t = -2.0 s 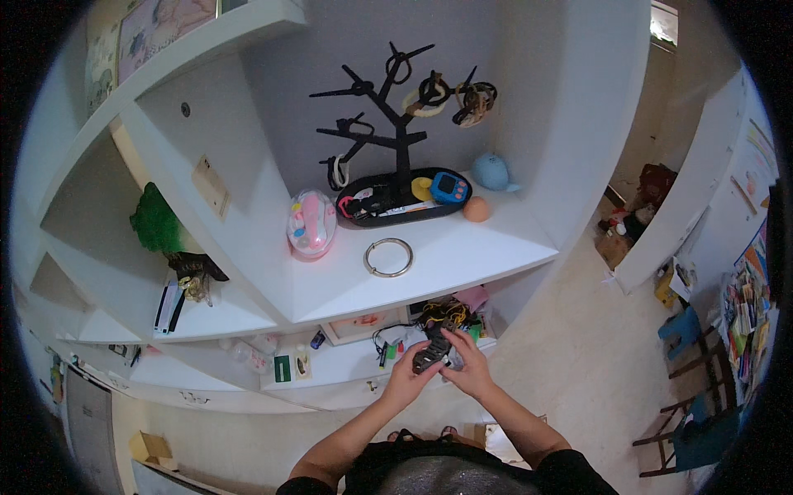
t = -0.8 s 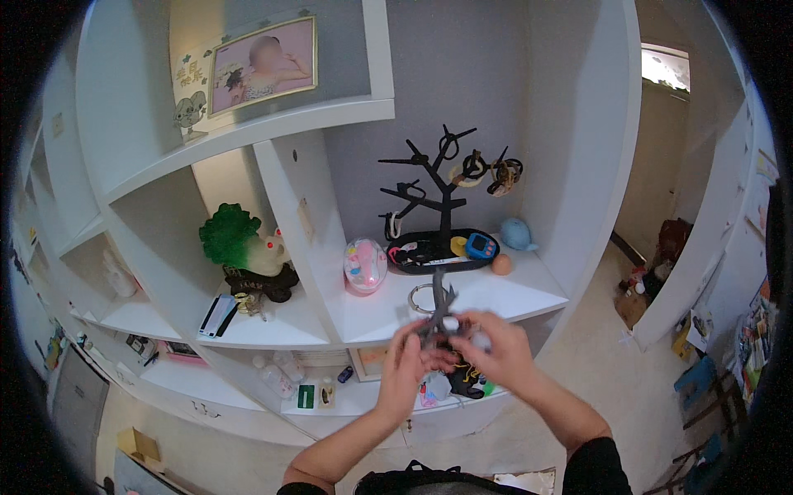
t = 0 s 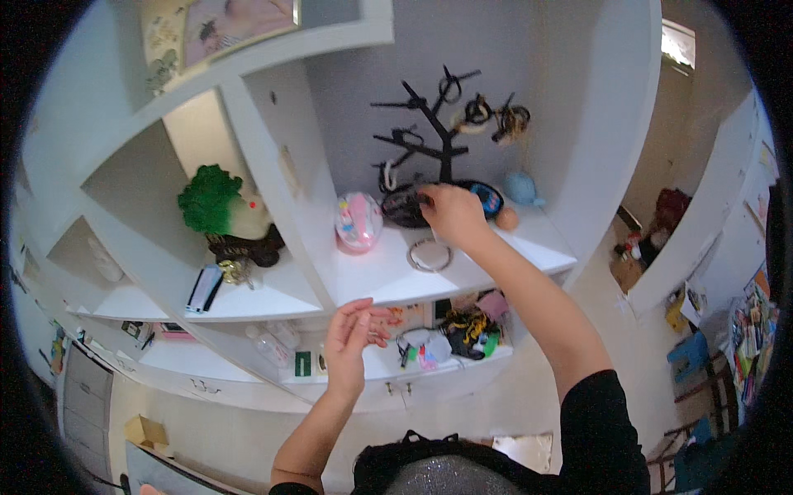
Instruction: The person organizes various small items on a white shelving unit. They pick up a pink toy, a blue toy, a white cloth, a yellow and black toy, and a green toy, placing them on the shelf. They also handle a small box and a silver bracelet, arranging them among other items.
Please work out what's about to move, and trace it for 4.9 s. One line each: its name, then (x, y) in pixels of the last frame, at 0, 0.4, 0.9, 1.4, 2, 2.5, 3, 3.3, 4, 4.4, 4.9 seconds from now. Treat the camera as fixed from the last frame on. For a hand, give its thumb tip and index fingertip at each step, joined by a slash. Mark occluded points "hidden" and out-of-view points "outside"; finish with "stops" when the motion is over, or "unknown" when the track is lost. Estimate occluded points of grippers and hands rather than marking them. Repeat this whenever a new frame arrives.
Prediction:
crumpled clear plastic bag: (434, 350) (434, 350) (434, 350) (434, 350) (392, 358) (366, 353) (383, 354) stops
yellow and black cord bundle: (468, 328) (468, 328) (468, 328) (468, 328) (468, 328) (468, 328) (468, 328) (465, 329) (457, 313) (467, 317) (449, 321)
thin white cloth: hidden hidden hidden hidden hidden hidden hidden hidden (478, 325) (490, 348) (476, 369)
left hand: (363, 315)/(368, 303) (382, 334)/(387, 325) (395, 361)/(396, 356) (386, 377)/(387, 374) (384, 360)/(393, 357) (374, 363)/(360, 347) (374, 375)/(365, 363) (384, 376)/(376, 363) (433, 372)/(429, 359) (440, 330)/(440, 317) (427, 323)/(437, 322)
right hand: (424, 209)/(424, 192) (461, 245)/(462, 221) (508, 361)/(506, 355) (451, 373)/(448, 363) (404, 394)/(391, 377) (456, 378)/(454, 365) (434, 372)/(433, 354) (451, 357)/(456, 345) (478, 305)/(475, 301) (489, 320)/(481, 312) (479, 356)/(478, 335)

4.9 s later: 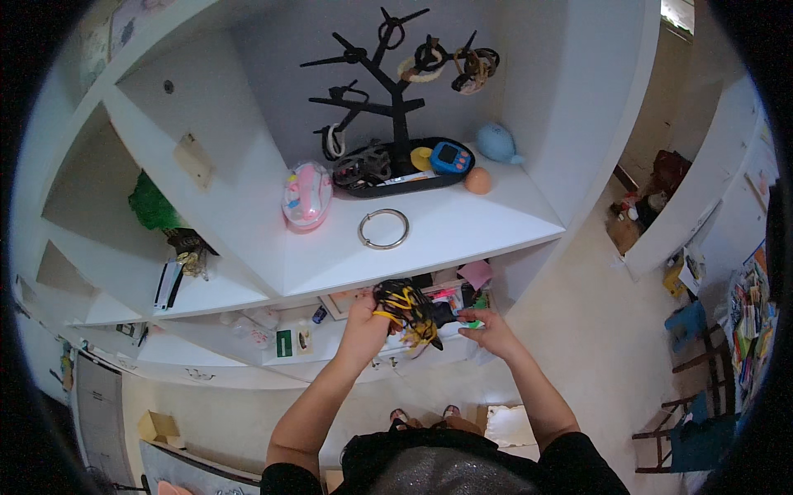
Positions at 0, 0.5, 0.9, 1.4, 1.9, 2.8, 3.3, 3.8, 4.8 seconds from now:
yellow and black cord bundle: (404, 308) (420, 323) (421, 361) (395, 344) (453, 327) (484, 208) (431, 122) (429, 131) (423, 132)
thin white cloth: (456, 346) (460, 353) (461, 371) (461, 353) (472, 366) (485, 259) (452, 158) (463, 154) (504, 171)
left hand: (392, 302)/(404, 301) (387, 337)/(385, 305) (436, 371)/(437, 335) (408, 299)/(416, 307) (456, 336)/(448, 307) (430, 289)/(413, 244) (372, 257)/(368, 243) (365, 260)/(355, 237) (368, 264)/(366, 244)
right hand: (458, 333)/(458, 309) (450, 328)/(445, 315) (436, 356)/(422, 338) (445, 348)/(447, 312) (457, 326)/(450, 332) (489, 216)/(485, 206) (439, 130)/(444, 132) (443, 131)/(445, 117) (524, 140)/(515, 130)

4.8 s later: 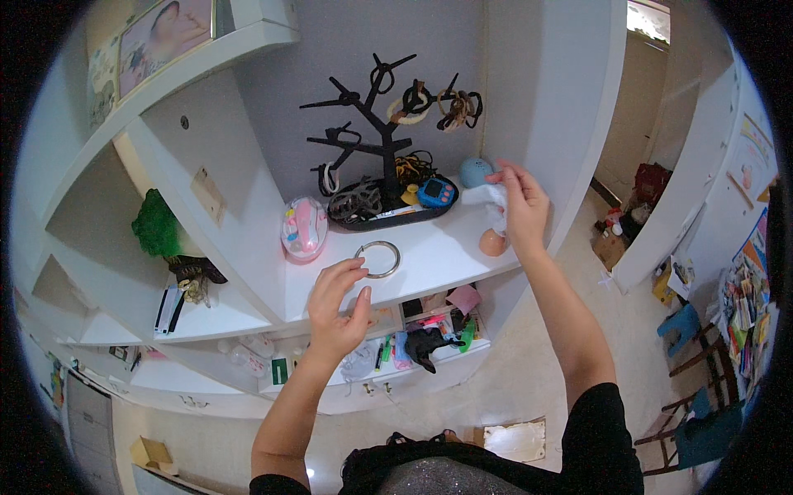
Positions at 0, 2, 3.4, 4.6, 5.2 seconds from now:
black cloth: (424, 346) (424, 346) (424, 346) (383, 365) (334, 362)
right hand: (506, 172)/(498, 163) (477, 150)/(482, 146) (506, 281)/(499, 264) (394, 411)/(379, 393) (443, 377)/(439, 367)

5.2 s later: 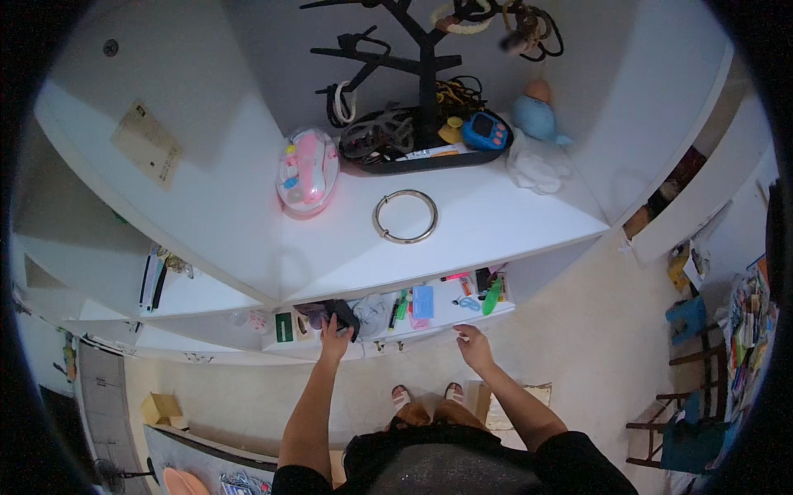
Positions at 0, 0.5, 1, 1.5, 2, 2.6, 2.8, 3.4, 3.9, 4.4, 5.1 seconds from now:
small light blue clip: (468, 303) (466, 305) (458, 318) (414, 340) (388, 350) (387, 357) (393, 355) (384, 341) (407, 344) (433, 154) (443, 147)
green plastic comb: (492, 297) (492, 297) (492, 297) (492, 297) (490, 297) (458, 311) (420, 333) (620, 200) (582, 169) (592, 171) (611, 179)
left hand: (350, 326)/(330, 309) (336, 337)/(330, 324) (404, 342)/(404, 335) (405, 336)/(411, 335) (375, 344)/(381, 343) (375, 348)/(381, 345) (386, 347)/(386, 340) (387, 348)/(382, 334) (407, 355)/(406, 336) (413, 166)/(413, 153) (420, 147)/(436, 134)
right hand: (459, 339)/(456, 327) (468, 314)/(474, 303) (458, 325)/(465, 324) (440, 341)/(439, 337) (489, 310)/(498, 307) (457, 327)/(462, 326) (430, 350)/(433, 342) (610, 229)/(618, 218) (583, 209)/(578, 187) (581, 206)/(579, 189) (584, 260)/(585, 239)

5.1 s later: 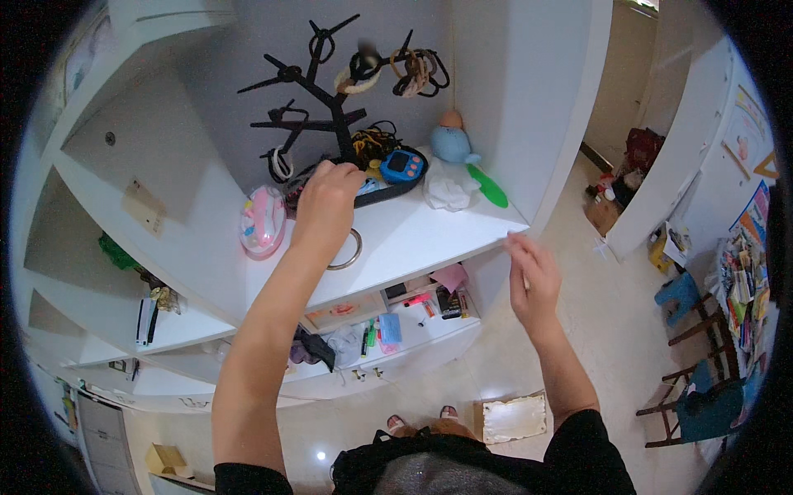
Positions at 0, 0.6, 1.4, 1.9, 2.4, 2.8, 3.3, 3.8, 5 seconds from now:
small white and yellow box: (463, 303) (463, 303) (468, 306) (452, 303) (496, 223) (491, 187) stops
left hand: (349, 189)/(361, 176) (285, 278)/(289, 265) (285, 276)/(290, 264) (291, 276)/(293, 266) (299, 279)/(296, 270) stops
right hand: (516, 261)/(509, 242) (469, 335)/(473, 323) (473, 318)/(476, 320) (477, 308)/(474, 305) (526, 246)/(529, 235) (512, 213)/(508, 200) (499, 281)/(496, 266) (445, 318)/(462, 303) (470, 303)/(458, 316)

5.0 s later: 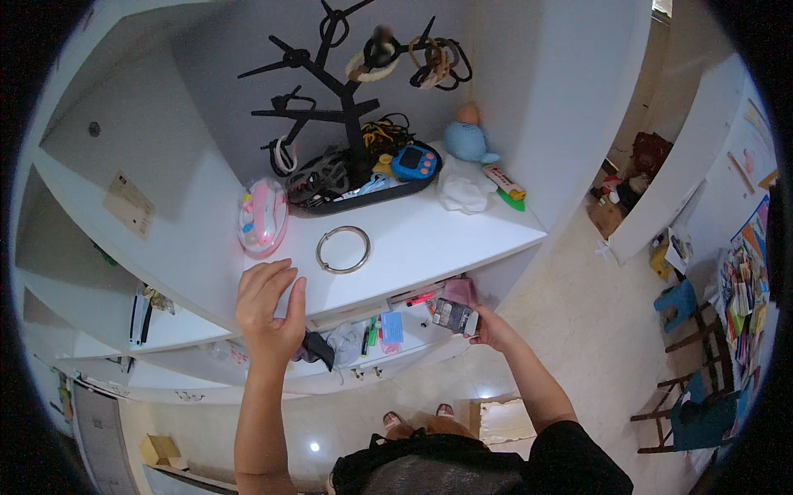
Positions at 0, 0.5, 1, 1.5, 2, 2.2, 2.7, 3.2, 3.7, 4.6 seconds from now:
black battery pack: (455, 317) (454, 330) (477, 313) (442, 269) (328, 281) (320, 279) (376, 203) (443, 128) (434, 137) (433, 141)
left hand: (297, 283)/(293, 275) (297, 284)/(292, 275) (302, 286)/(298, 278) (314, 292)/(301, 278) (303, 296)/(297, 277) (297, 291)/(294, 272) (314, 286)/(304, 261) (319, 291)/(310, 266) (316, 293)/(306, 270) (306, 290)/(306, 270)
right hand: (473, 305)/(460, 317) (475, 311)/(462, 327) (501, 309)/(497, 320) (458, 276)/(465, 261) (333, 304)/(334, 267) (347, 302)/(330, 272) (418, 228)/(407, 208) (463, 149)/(454, 141) (464, 156)/(453, 151) (479, 325)/(474, 318)

